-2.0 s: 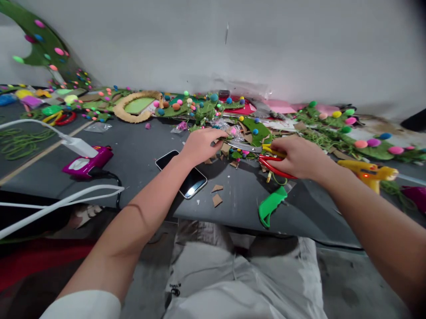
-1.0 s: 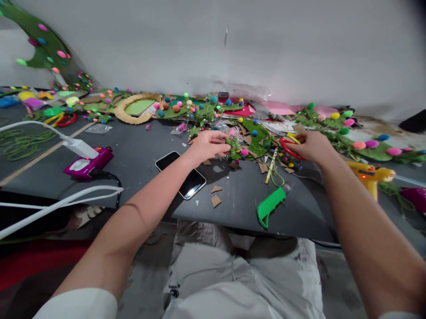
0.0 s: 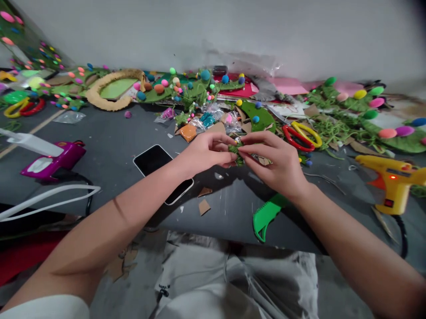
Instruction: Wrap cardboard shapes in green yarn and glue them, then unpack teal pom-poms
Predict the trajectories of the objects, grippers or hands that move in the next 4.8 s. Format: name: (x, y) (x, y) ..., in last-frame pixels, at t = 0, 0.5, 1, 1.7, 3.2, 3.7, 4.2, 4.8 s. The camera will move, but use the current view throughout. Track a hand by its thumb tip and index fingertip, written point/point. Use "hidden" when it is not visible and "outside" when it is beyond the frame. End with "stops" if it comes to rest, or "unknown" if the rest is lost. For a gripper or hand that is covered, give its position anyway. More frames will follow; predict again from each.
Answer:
yarn-wrapped cardboard star: (236, 152) (239, 153) (240, 153) (238, 151) (244, 154) (247, 159) (249, 162) (249, 165)
yellow hot glue gun: (394, 176) (394, 176) (394, 176) (394, 176) hidden hidden (325, 201) (322, 200)
left hand: (236, 158)/(237, 147) (238, 156)/(241, 144) (239, 158)/(242, 146) (240, 155)/(241, 145) (242, 155)/(239, 147) (247, 162)/(245, 154) (248, 165)/(245, 157) (249, 167)/(247, 160)
right hand: (246, 155)/(236, 154) (249, 158)/(238, 153) (250, 162)/(240, 157) (250, 165)/(242, 153) unknown

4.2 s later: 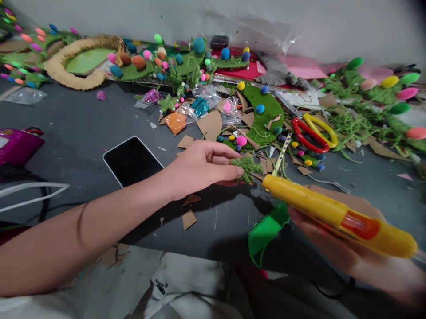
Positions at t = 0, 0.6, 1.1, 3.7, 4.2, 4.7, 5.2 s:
yellow hot glue gun: (339, 220) (337, 220) (337, 220) (415, 179) stops

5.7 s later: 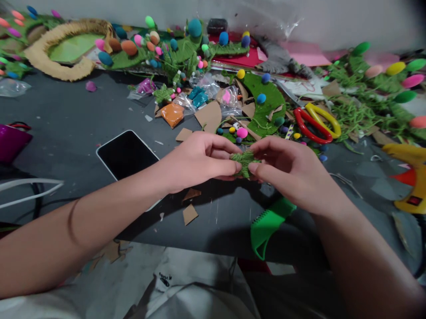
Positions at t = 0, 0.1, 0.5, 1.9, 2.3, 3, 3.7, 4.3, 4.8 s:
yarn-wrapped cardboard star: (245, 163) (245, 163) (246, 163) (240, 189) (245, 191) stops
green yarn strand: (290, 178) (290, 178) (290, 178) (290, 178) (290, 178) (297, 175) (329, 164) (351, 148) (328, 169)
left hand: (245, 166)/(245, 156) (244, 166)/(245, 155) (243, 167)/(247, 155) (209, 112)/(198, 134) (205, 96)/(189, 126) (200, 86)/(196, 90) (254, 151)/(262, 130) (317, 155)/(309, 143) (307, 166)/(289, 168)
right hand: (247, 170)/(247, 160) (248, 168)/(248, 159) (249, 168)/(250, 159) (265, 200)/(252, 190) (348, 163)/(343, 173) (289, 159)/(290, 165) (323, 153)/(313, 151) (325, 146)/(309, 143) (312, 164)/(290, 161)

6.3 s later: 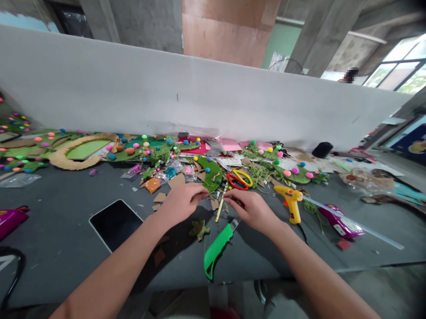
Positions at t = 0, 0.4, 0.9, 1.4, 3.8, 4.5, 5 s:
yellow hot glue gun: (291, 198) (291, 198) (291, 198) (291, 198) hidden (234, 222) (230, 223)
green yarn strand: (217, 198) (219, 192) (219, 200) (201, 208) (197, 205) (200, 206) (202, 206)
left hand: (204, 194)/(210, 196) (198, 187)/(197, 191) (193, 199)/(193, 204) (199, 210)/(200, 209) (182, 198)/(180, 200) unknown
right hand: (226, 201)/(223, 200) (236, 191)/(237, 197) (240, 200)/(246, 206) (201, 213)/(198, 206) unknown

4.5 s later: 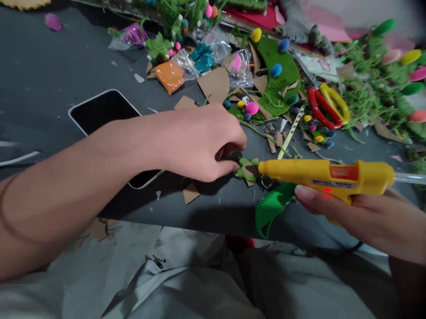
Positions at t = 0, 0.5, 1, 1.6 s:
right hand: (296, 196)/(292, 198) (294, 197)/(289, 197) (294, 195)/(300, 207) (299, 196)/(311, 209)

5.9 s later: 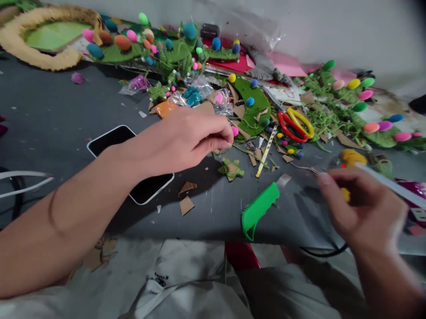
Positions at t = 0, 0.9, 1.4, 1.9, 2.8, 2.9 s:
yellow hot glue gun: (351, 166) (374, 172) (385, 175) stops
green yarn strand: (249, 141) (249, 149) (247, 149) (248, 148) (263, 174) (266, 177)
left hand: (225, 141)/(229, 146) (227, 149)/(230, 154) (224, 143)/(226, 148) (224, 140)/(227, 143) (232, 152)/(234, 162) (233, 153)/(234, 164)

